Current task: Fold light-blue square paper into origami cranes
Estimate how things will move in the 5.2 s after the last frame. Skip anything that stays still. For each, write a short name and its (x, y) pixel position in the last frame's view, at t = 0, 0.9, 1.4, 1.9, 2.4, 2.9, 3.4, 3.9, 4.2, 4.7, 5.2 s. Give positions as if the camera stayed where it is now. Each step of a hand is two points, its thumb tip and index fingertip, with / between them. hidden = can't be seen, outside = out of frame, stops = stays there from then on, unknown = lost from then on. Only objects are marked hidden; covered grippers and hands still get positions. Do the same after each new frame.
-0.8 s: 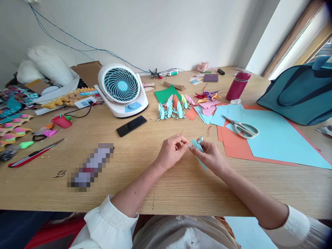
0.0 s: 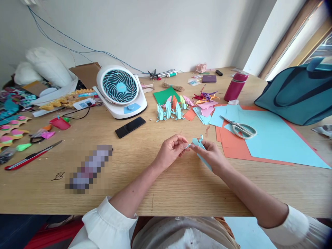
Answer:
light-blue folded paper crane: (199, 147) (200, 148) (198, 146) (198, 147) (197, 146) (199, 145) (198, 146) (197, 146) (192, 143) (189, 149) (189, 144)
left hand: (189, 144)/(187, 144) (188, 148)/(189, 150) (189, 147)/(185, 147) (187, 147)/(189, 141) (185, 143)/(189, 137) (189, 145)/(190, 140) (189, 144)/(187, 148) (191, 144)/(188, 149) (187, 142)/(182, 147) (184, 139)/(180, 144) (189, 144)/(186, 144)
right hand: (189, 146)/(194, 152) (191, 147)/(197, 152) (190, 147)/(197, 152) (190, 147)/(195, 152) (189, 147)/(195, 153) (190, 146)/(196, 152) (189, 147)/(194, 152) (189, 148)/(194, 150) (189, 148)/(189, 143) (189, 149)/(190, 153) (190, 144)/(189, 146)

